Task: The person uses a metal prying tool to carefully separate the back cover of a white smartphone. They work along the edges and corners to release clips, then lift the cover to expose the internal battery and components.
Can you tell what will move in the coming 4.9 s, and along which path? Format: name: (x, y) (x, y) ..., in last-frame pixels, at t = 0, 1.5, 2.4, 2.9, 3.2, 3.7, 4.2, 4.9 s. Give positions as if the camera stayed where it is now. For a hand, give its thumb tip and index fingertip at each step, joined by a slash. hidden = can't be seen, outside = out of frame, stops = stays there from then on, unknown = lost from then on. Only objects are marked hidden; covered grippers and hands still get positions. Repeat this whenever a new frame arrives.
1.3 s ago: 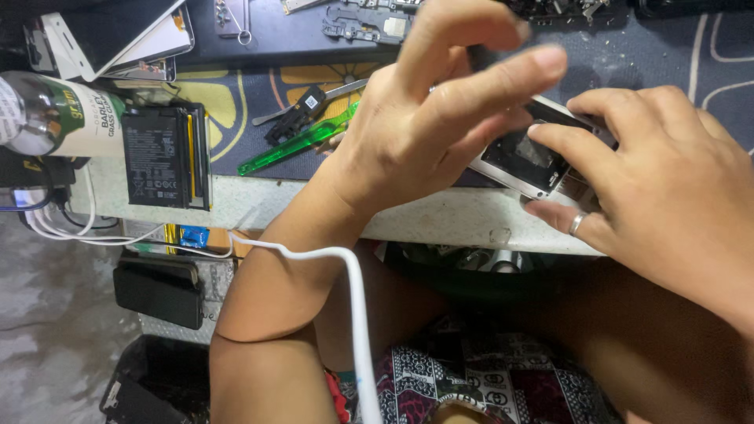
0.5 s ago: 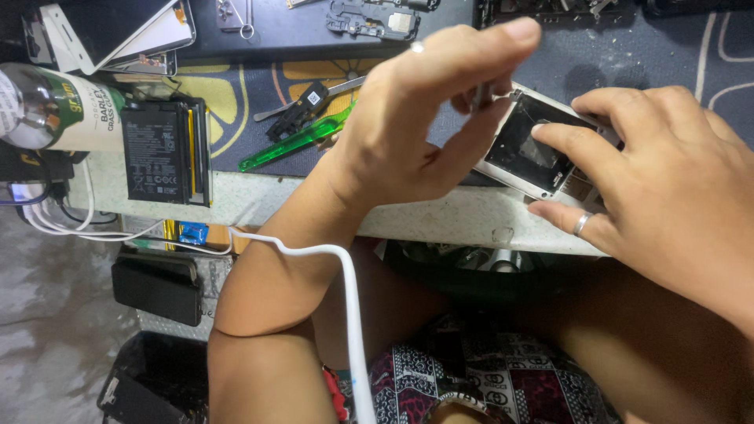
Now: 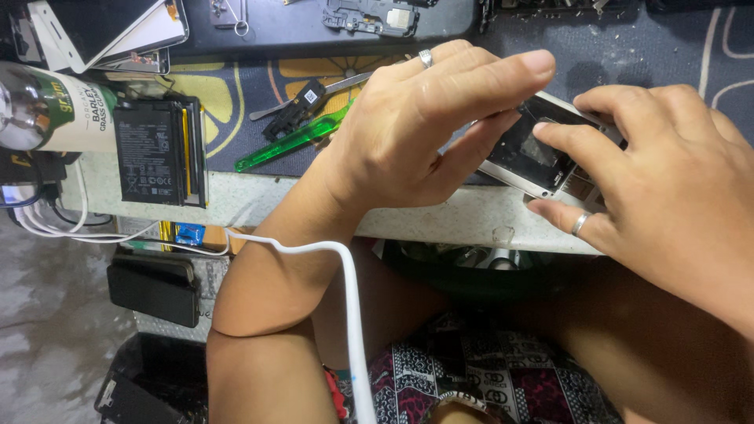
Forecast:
white smartphone: (547, 154) (546, 155) (556, 164) stops
red-capped precision screwdriver: hidden hidden (477, 69) hidden hidden hidden hidden (516, 112)
left hand: (494, 109)/(535, 51) (495, 138)/(541, 82) (508, 83)/(488, 6) (531, 129)/(559, 78) (525, 124)/(567, 70) (521, 138)/(579, 98) (530, 137)/(578, 76) (533, 126)/(573, 73)
right hand: (541, 201)/(547, 129) (541, 200)/(548, 127) (541, 205)/(580, 126) (542, 206)/(577, 118) (542, 205)/(575, 117) (559, 201)/(578, 118) (549, 204)/(579, 122) (546, 201)/(580, 117)

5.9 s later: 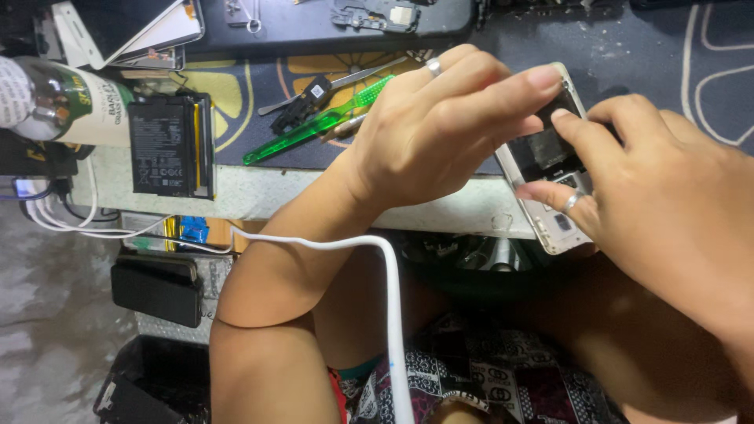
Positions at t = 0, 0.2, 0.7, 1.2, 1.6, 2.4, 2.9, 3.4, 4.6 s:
white smartphone: (553, 160) (547, 156) (553, 160) (545, 164) (545, 165) (527, 143) (516, 144) (517, 155) (515, 154)
red-capped precision screwdriver: hidden hidden (494, 97) (480, 74) (484, 68) (426, 54) (459, 91) (492, 128) (434, 55)
left hand: (522, 121)/(547, 67) (532, 106)/(530, 57) (528, 90)/(498, 53) (503, 72)/(482, 32) (489, 94)/(505, 18) (443, 65)/(410, 35) (511, 108)/(522, 55) (486, 147)/(521, 125) (462, 72)/outside
right hand: (533, 195)/(566, 118) (529, 193)/(562, 124) (530, 196)/(580, 145) (537, 209)/(572, 136) (601, 160)/(562, 145) (528, 203)/(562, 108) (530, 204)/(554, 98) (522, 204)/(540, 101) (537, 210)/(562, 120)

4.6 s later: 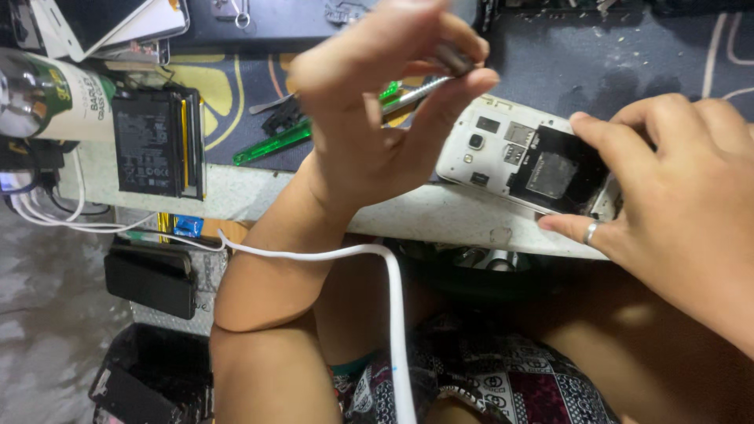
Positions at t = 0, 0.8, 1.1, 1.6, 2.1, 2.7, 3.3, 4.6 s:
white smartphone: (533, 158) (542, 166) (544, 164) (553, 159) (553, 159) (560, 146) (563, 152) (564, 140)
red-capped precision screwdriver: (454, 59) (505, 37) (507, 42) (511, 52) (515, 60) (517, 68) (518, 74) (515, 98)
left hand: (482, 76)/outside (467, 106)/(520, 50) (489, 100)/(520, 38) (495, 97)/(501, 35) (486, 117)/(542, 63) (512, 103)/(543, 42) (499, 130)/(553, 78) (514, 126)/(523, 55)
right hand: (553, 219)/(587, 123) (559, 224)/(589, 124) (565, 225)/(602, 126) (567, 226)/(616, 132) (567, 226)/(611, 130) (555, 205)/(588, 104) (551, 201)/(593, 104) (553, 193)/(590, 92)

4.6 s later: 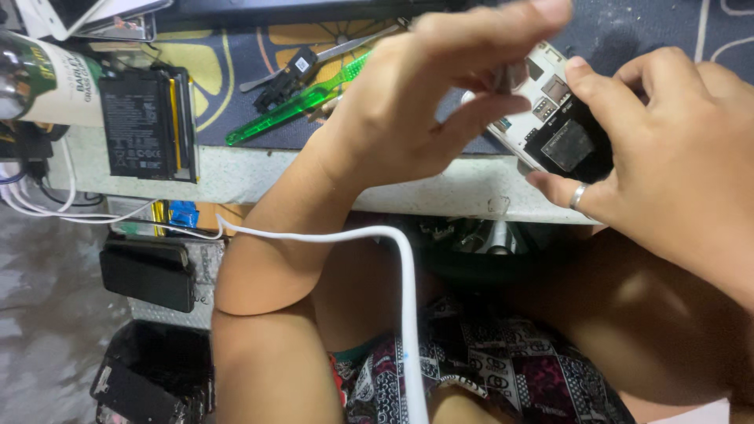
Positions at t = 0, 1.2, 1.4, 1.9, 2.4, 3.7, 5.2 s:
white smartphone: (554, 122) (632, 45) (633, 33) (635, 43) (630, 38) (551, 106) (517, 117)
red-capped precision screwdriver: (504, 80) (287, 110) (314, 94) stops
silver metal prying tool: (328, 108) (328, 108) (387, 124) (406, 66) (339, 67) (305, 87) (411, 248)
left hand: (505, 106)/(512, 29) (297, 101)/(295, 73) (376, 150)/(358, 139) (366, 113)/(357, 101) (386, 135)/(368, 68) (380, 129)/(348, 92) (466, 208)/(464, 201)
right hand: (544, 176)/(579, 72) (667, 39)/(639, 57) (653, 54)/(629, 73) (684, 28)/(673, 28) outside/(664, 19) (552, 137)/(569, 117) (527, 181)/(525, 154)

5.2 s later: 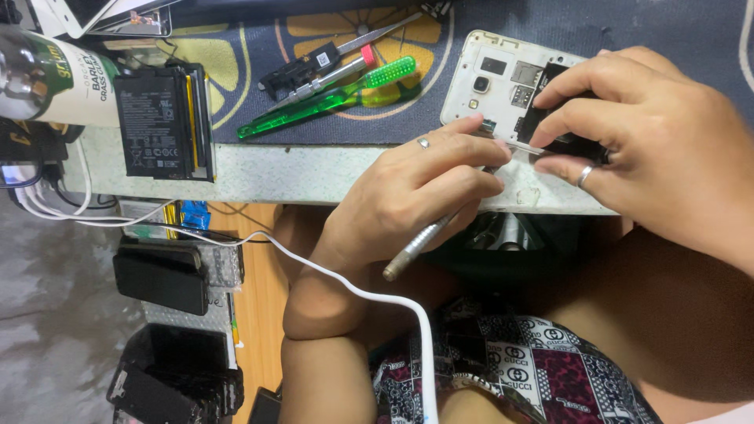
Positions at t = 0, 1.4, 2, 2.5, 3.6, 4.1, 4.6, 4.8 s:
silver metal prying tool: (434, 228) (491, 255) (487, 255) (404, 246) (415, 245) (414, 233) (385, 200) (405, 236)
left hand: (486, 191)/(485, 183) (508, 213)/(506, 209) (516, 210)/(512, 199) (445, 191)/(439, 191) (445, 198)/(446, 182) (445, 197)/(446, 179) (439, 175)/(425, 168) (443, 192)/(441, 182)
right hand: (547, 165)/(546, 137) (558, 169)/(562, 121) (558, 166)/(565, 119) (567, 169)/(575, 136) (563, 169)/(568, 135) (570, 165)/(578, 124) (561, 166)/(563, 134) (564, 164)/(567, 130)

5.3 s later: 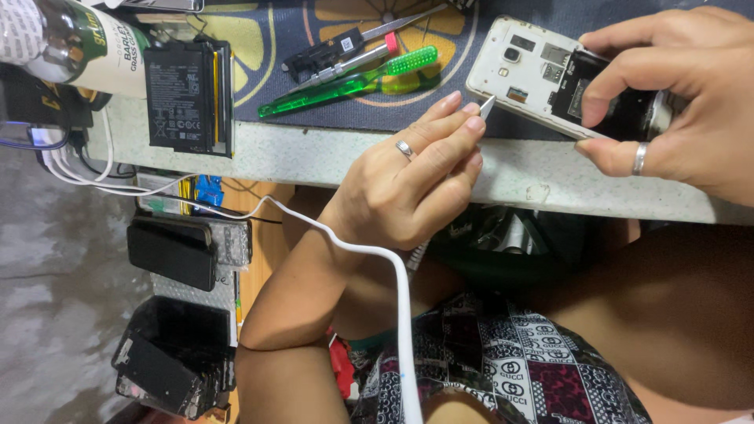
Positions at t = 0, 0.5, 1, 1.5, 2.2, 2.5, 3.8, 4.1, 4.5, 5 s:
white smartphone: (565, 85) (547, 87) (543, 87) (545, 94) (513, 67) (543, 93) (555, 94) (509, 57) (532, 84) (541, 99)
silver metal prying tool: (445, 194) (452, 184) (466, 159) (486, 146) (580, 81) (530, 237) (566, 208) (592, 82) (571, 122) (518, 236)
left hand: (465, 159)/(469, 156) (513, 168)/(482, 149) (519, 161)/(488, 136) (540, 156)/(513, 128) (593, 131)/(598, 86) (554, 194)/(550, 185) (576, 168)/(605, 139) (589, 125)/(599, 55) (570, 147)/(582, 111) (537, 191)/(520, 214)
right hand: (588, 152)/(597, 112) (570, 150)/(584, 112) (588, 165)/(570, 111) (592, 175)/(565, 118) (593, 168)/(574, 122) (595, 164)/(565, 117) (606, 170)/(586, 114) (595, 167)/(582, 112) (593, 168)/(579, 119) (594, 161)/(592, 124)

